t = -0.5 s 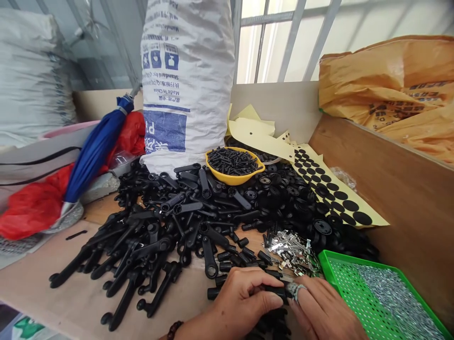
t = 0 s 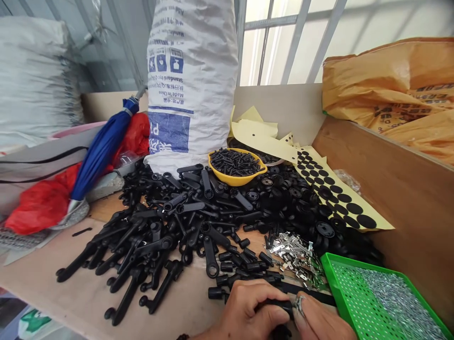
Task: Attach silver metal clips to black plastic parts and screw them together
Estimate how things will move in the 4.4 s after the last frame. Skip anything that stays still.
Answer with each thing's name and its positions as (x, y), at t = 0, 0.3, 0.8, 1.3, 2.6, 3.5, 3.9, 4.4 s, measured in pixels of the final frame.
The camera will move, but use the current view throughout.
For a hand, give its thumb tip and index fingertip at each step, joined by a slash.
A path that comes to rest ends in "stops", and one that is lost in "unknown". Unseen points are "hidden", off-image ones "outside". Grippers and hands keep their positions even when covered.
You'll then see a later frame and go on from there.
small black plastic sleeve: (284, 307) (285, 317) hidden hidden hidden hidden hidden hidden
small black plastic sleeve: hidden hidden hidden hidden (262, 240) (265, 252) (276, 261) (286, 279)
left hand: (294, 314)/(298, 304) (292, 324)/(297, 314) (239, 267)/(245, 272) (242, 243)/(246, 250) (262, 234)/(260, 231) (270, 245)/(269, 242) (274, 254)/(277, 258) (288, 274)/(287, 275)

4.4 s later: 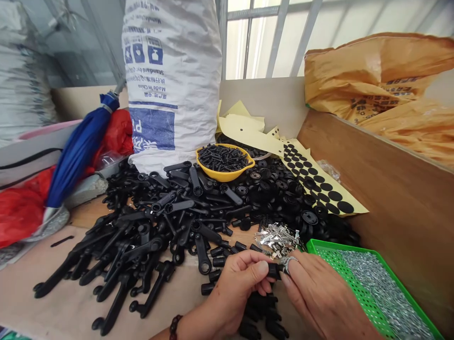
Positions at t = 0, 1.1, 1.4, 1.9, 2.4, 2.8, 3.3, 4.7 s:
small black plastic sleeve: (273, 270) (286, 283) (285, 287) (284, 291) (286, 294) (287, 298) (286, 297) (278, 296)
left hand: (274, 266)/(275, 266) (288, 283)/(289, 278) (285, 289)/(290, 284) (284, 286)/(286, 287) (284, 295)/(291, 292) (288, 289)/(284, 292) (287, 295)/(283, 294) (282, 292)/(278, 292)
right hand: (286, 272)/(287, 287) (299, 288)/(298, 306) (297, 293)/(290, 306) (296, 298)/(289, 310) (294, 296)/(284, 308) (299, 305)/(293, 316) (295, 306)/(285, 312) (288, 302)/(286, 318)

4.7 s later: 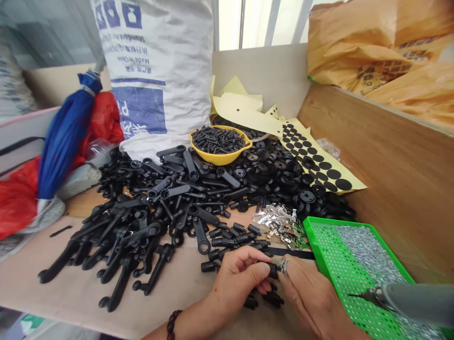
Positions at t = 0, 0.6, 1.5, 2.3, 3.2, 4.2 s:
small black plastic sleeve: (272, 270) (271, 272) (262, 258) hidden hidden hidden
left hand: (275, 266)/(272, 266) (271, 271)/(270, 271) (257, 260)/(259, 260) (226, 220)/(229, 227) (227, 211)/(238, 199) (250, 216)/(252, 218)
right hand: (281, 274)/(279, 289) (279, 275)/(273, 294) (271, 243)/(280, 262) (246, 209)/(243, 215) (251, 209)/(248, 213) (261, 216)/(255, 214)

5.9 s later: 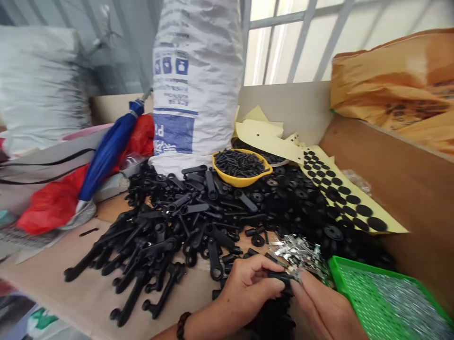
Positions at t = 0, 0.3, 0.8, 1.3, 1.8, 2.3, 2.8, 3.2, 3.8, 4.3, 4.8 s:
small black plastic sleeve: (281, 278) (284, 277) (285, 281) (282, 265) hidden hidden hidden hidden hidden hidden hidden
small black plastic sleeve: hidden hidden hidden hidden hidden hidden hidden hidden hidden (254, 235) (263, 271)
left hand: (284, 283)/(286, 276) (281, 280)/(291, 277) (290, 286)/(286, 280) (283, 269)/(288, 265) (251, 267)/(262, 272) (248, 234)/(254, 236) (250, 231)/(256, 231) (265, 248)/(276, 248) (243, 239)/(253, 237) (250, 240)/(259, 236) (261, 268)/(266, 269)
right hand: (292, 286)/(281, 292) (299, 276)/(295, 297) (299, 286)/(298, 309) (298, 266)/(292, 285) (293, 257)/(299, 272) (275, 241)/(275, 246) (272, 236)/(272, 241) (268, 243)/(277, 255) (277, 238)/(289, 257) (278, 237)/(286, 259) (276, 281)/(272, 291)

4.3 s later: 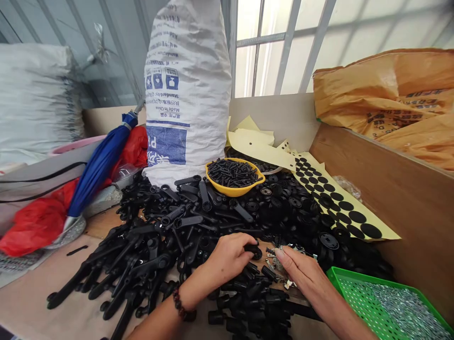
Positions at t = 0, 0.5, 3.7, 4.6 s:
small black plastic sleeve: (252, 248) (261, 290) (284, 323) (289, 330)
left hand: (248, 254)/(257, 249) (259, 286)/(265, 287) (289, 330)/(293, 319) (288, 325)/(289, 320)
right hand: (275, 251)/(284, 274) (274, 300)/(271, 311) (303, 332)/(289, 337) (302, 334)/outside

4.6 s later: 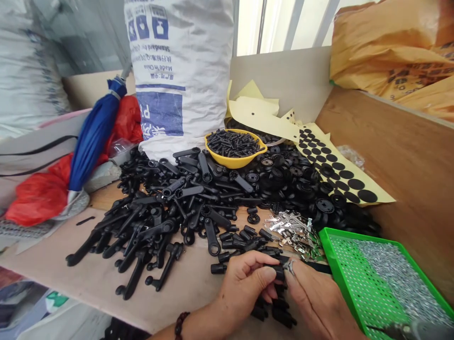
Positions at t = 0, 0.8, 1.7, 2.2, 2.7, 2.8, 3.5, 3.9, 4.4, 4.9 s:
small black plastic sleeve: (279, 273) (277, 278) (239, 308) hidden hidden hidden hidden hidden hidden hidden
left hand: (279, 268)/(279, 266) (274, 273)/(280, 272) (238, 311)/(240, 313) (254, 245)/(257, 249) (283, 209)/(280, 201) (282, 207)/(280, 200) (288, 231)/(278, 229) (249, 211)/(257, 212) (252, 216)/(257, 217) (245, 196)/(251, 196)
right hand: (290, 275)/(282, 287) (293, 286)/(272, 292) (284, 273)/(300, 293) (293, 258)/(288, 268) (294, 244)/(291, 255) (295, 243)/(292, 254) (298, 243)/(291, 253) (305, 239)/(298, 253) (304, 237)/(297, 250) (302, 241)/(295, 254)

